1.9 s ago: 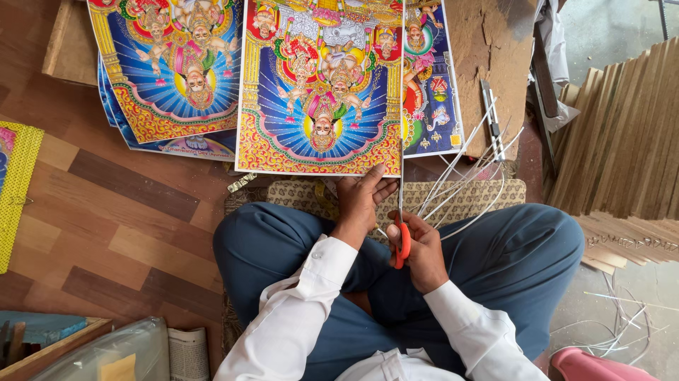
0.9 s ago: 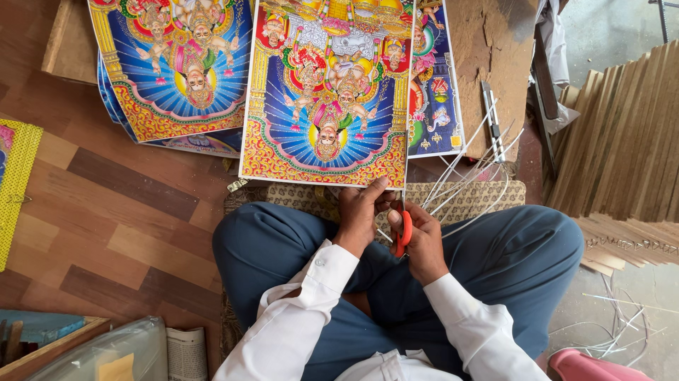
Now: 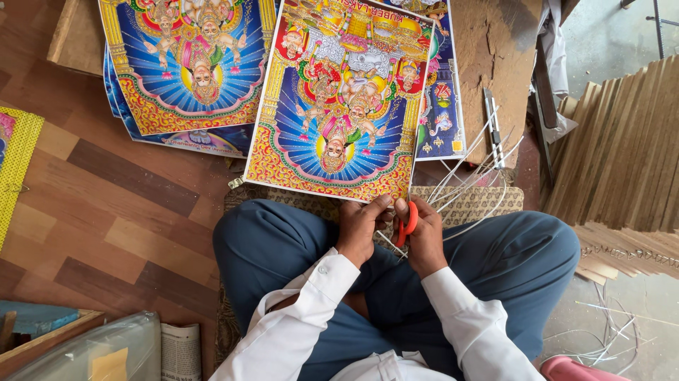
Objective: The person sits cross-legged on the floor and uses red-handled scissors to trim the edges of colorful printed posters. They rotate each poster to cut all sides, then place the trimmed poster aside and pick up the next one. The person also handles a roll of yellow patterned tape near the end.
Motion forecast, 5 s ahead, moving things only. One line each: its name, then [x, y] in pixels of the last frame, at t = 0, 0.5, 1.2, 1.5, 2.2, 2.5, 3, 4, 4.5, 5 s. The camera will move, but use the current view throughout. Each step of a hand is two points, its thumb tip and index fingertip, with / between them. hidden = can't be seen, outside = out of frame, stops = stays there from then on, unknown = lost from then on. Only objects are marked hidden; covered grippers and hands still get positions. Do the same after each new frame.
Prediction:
red-handled scissors: [411, 210] [415, 200] [418, 195] [426, 180] [439, 164] [437, 163] [449, 155] [456, 142] [463, 133] [466, 137]
gold-bordered Kuber Lakshmi poster: [344, 99] [348, 105] [350, 108] [354, 111] [358, 114] [356, 116] [363, 122] [367, 126] [368, 128] [363, 123]
left hand: [385, 196]/[384, 193] [384, 211]/[386, 208] [384, 218]/[386, 213] [384, 221]/[385, 215] [385, 224]/[385, 220] [385, 224]/[385, 220] [384, 231]/[386, 230] [383, 235]/[383, 232] [381, 237]/[383, 232] [370, 221]/[359, 202]
right hand: [400, 200]/[392, 199] [407, 191]/[397, 193] [410, 186]/[402, 183] [418, 170]/[408, 180] [433, 150]/[423, 164] [427, 152]/[420, 164] [443, 142]/[433, 156] [449, 129]/[440, 144] [456, 121]/[447, 137] [462, 127]/[456, 138]

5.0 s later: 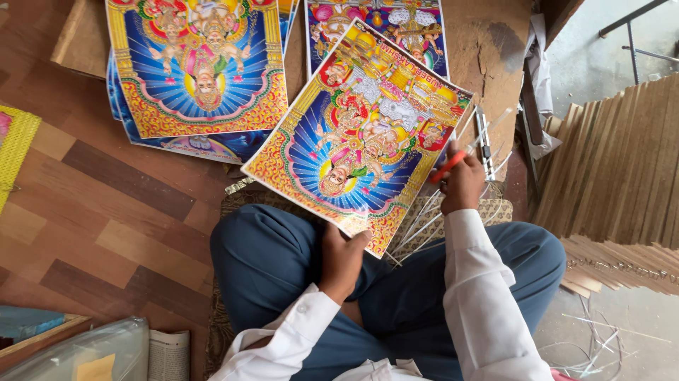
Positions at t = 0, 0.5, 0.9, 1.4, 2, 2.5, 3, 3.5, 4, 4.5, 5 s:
red-handled scissors: [459, 152] [444, 188] [414, 223] [406, 242] [409, 242] [407, 241] [407, 244] [406, 244] [408, 233] [408, 234] [411, 210]
gold-bordered Kuber Lakshmi poster: [363, 135] [313, 101] [306, 106] [311, 108] [310, 108] [310, 111] [310, 111] [310, 110] [315, 115] [315, 114] [321, 117]
left hand: [367, 230]/[356, 211] [223, 143]/[214, 125] [254, 142]/[253, 135] [373, 186]/[374, 185] [389, 184]/[384, 177] [389, 186]/[388, 180] [389, 187]/[386, 181] [390, 187]/[387, 183] [391, 193]/[387, 187] [391, 193]/[388, 185] [395, 200]/[389, 189]
right hand: [456, 143]/[449, 153] [433, 184]/[430, 187] [403, 226]/[397, 219] [400, 248]/[389, 238] [404, 248]/[392, 241] [398, 247]/[391, 238] [395, 249]/[390, 239] [393, 252]/[392, 238] [399, 233]/[395, 227] [396, 235]/[392, 226] [403, 210]/[396, 209]

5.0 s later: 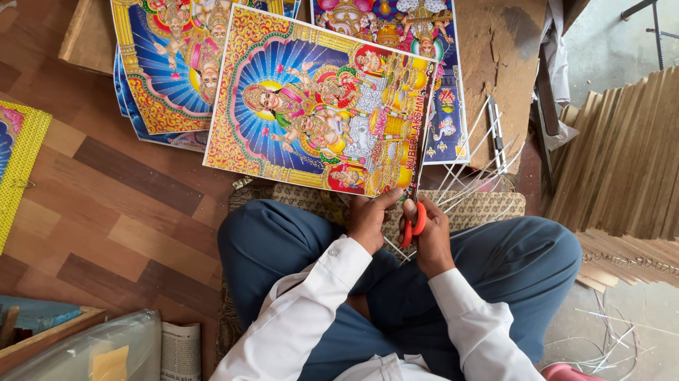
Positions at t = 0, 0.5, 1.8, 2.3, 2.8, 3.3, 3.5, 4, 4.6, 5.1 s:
red-handled scissors: [416, 201] [415, 199] [421, 179] [426, 172] [425, 171] [430, 162] [440, 166] [425, 193] [395, 233] [386, 226]
gold-bordered Kuber Lakshmi poster: [321, 106] [319, 106] [320, 119] [321, 122] [320, 121] [320, 120] [307, 112] [312, 73] [310, 83] [310, 84]
left hand: [399, 191]/[393, 179] [396, 191]/[392, 185] [391, 207]/[388, 196] [388, 215]/[384, 201] [386, 216]/[383, 204] [381, 214]/[377, 203] [368, 202]/[353, 185] [238, 127]/[232, 119] [358, 166]/[358, 163] [368, 169]/[368, 164]
right hand: [407, 201]/[400, 199] [406, 203]/[400, 199] [411, 173]/[403, 178] [418, 166]/[409, 178] [416, 163]/[411, 176] [422, 153]/[415, 167] [434, 156]/[426, 168] [413, 196]/[410, 189] [390, 238]/[380, 236] [377, 229]/[371, 223]

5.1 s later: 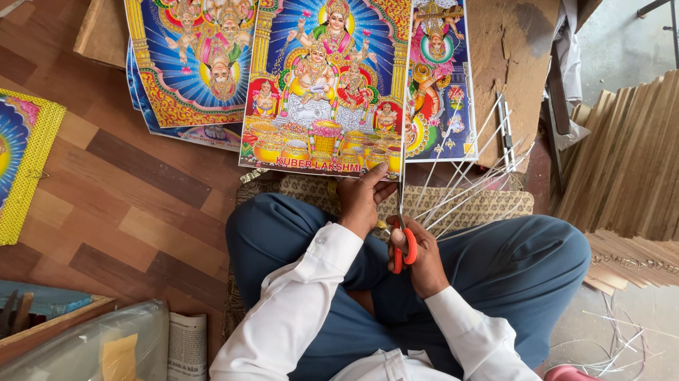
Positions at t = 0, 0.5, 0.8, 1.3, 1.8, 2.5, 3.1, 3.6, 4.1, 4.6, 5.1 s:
red-handled scissors: [402, 225] [404, 228] [404, 227] [405, 227] [412, 212] [416, 197] [417, 196] [420, 188] [420, 186] [435, 171] [440, 161]
gold-bordered Kuber Lakshmi poster: [326, 77] [328, 78] [328, 78] [330, 79] [337, 83] [347, 87] [349, 88] [352, 95] [352, 95] [365, 111] [367, 115]
left hand: [383, 166]/[381, 161] [386, 168]/[381, 163] [386, 169]/[382, 164] [388, 169]/[386, 166] [392, 173]/[389, 168] [393, 185]/[385, 171] [394, 184]/[390, 177] [393, 194]/[389, 191] [393, 196]/[390, 193] [397, 211]/[390, 200] [397, 214]/[392, 206]
right hand: [395, 228]/[385, 221] [393, 230]/[386, 222] [392, 231]/[388, 222] [392, 231]/[389, 221] [401, 206]/[394, 200] [406, 188]/[398, 186] [406, 189]/[401, 184] [411, 178]/[401, 177] [411, 177]/[404, 176] [427, 161]/[418, 172] [432, 150]/[421, 161]

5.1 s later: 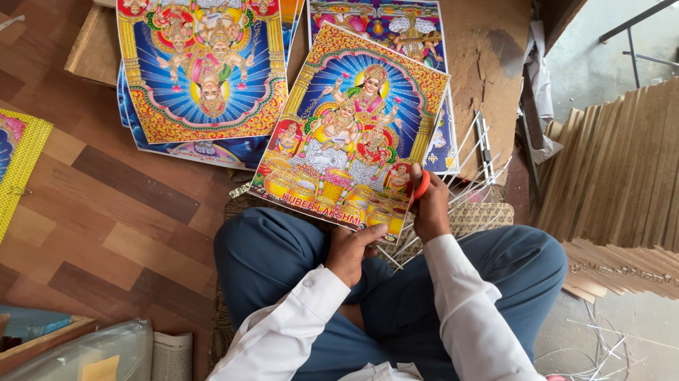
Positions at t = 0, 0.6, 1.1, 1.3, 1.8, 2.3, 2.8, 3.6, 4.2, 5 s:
red-handled scissors: [424, 176] [428, 169] [437, 159] [435, 158] [443, 148] [446, 144] [442, 160] [419, 178] [420, 180] [422, 182]
gold-bordered Kuber Lakshmi poster: [353, 131] [353, 128] [353, 131] [350, 132] [348, 136] [349, 140] [314, 96] [177, 26] outside outside
dark blue three-deity poster: [401, 32] [401, 32] [401, 32] [401, 32] [401, 32] [401, 32] [401, 32] [401, 32] [401, 32] [423, 69]
left hand: [383, 228]/[378, 220] [382, 228]/[377, 216] [382, 232]/[376, 218] [381, 232]/[375, 219] [379, 234]/[372, 218] [369, 232]/[369, 221] [210, 127]/[201, 113] [101, 97]/[104, 91] [290, 89]/[294, 87] [338, 128]/[334, 127]
right hand: [417, 165]/[406, 176] [419, 156]/[413, 163] [430, 146]/[419, 154] [427, 147]/[420, 158] [434, 138]/[425, 148] [439, 130]/[434, 145] [434, 150]/[431, 154] [406, 175]/[408, 174] [408, 177]/[408, 175] [409, 180]/[411, 176]

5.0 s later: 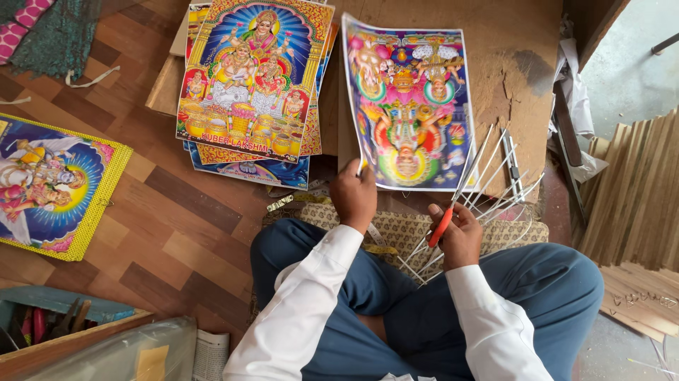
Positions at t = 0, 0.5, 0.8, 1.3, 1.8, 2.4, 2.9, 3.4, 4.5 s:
red-handled scissors: [450, 208] [426, 216] [428, 221] [419, 239] [418, 236] [418, 236] [417, 238] [423, 230] [428, 224]
dark blue three-deity poster: [411, 106] [354, 102] [335, 107] [340, 104] [339, 109] [341, 109] [341, 110] [351, 116] [358, 122]
left hand: [366, 162]/[363, 162] [324, 170]/[324, 170] [319, 171]/[318, 175] [392, 182]/[391, 181] [392, 185]/[392, 180] [391, 185]/[392, 182] [392, 185]/[393, 183] [400, 195]/[401, 193] [403, 205]/[405, 205]
right hand: [434, 206]/[440, 203] [413, 218]/[417, 214] [419, 221]/[415, 224] [418, 244]/[406, 242] [409, 238]/[404, 233] [406, 237]/[404, 232] [403, 242]/[405, 233] [411, 228]/[408, 224] [416, 219]/[413, 216]

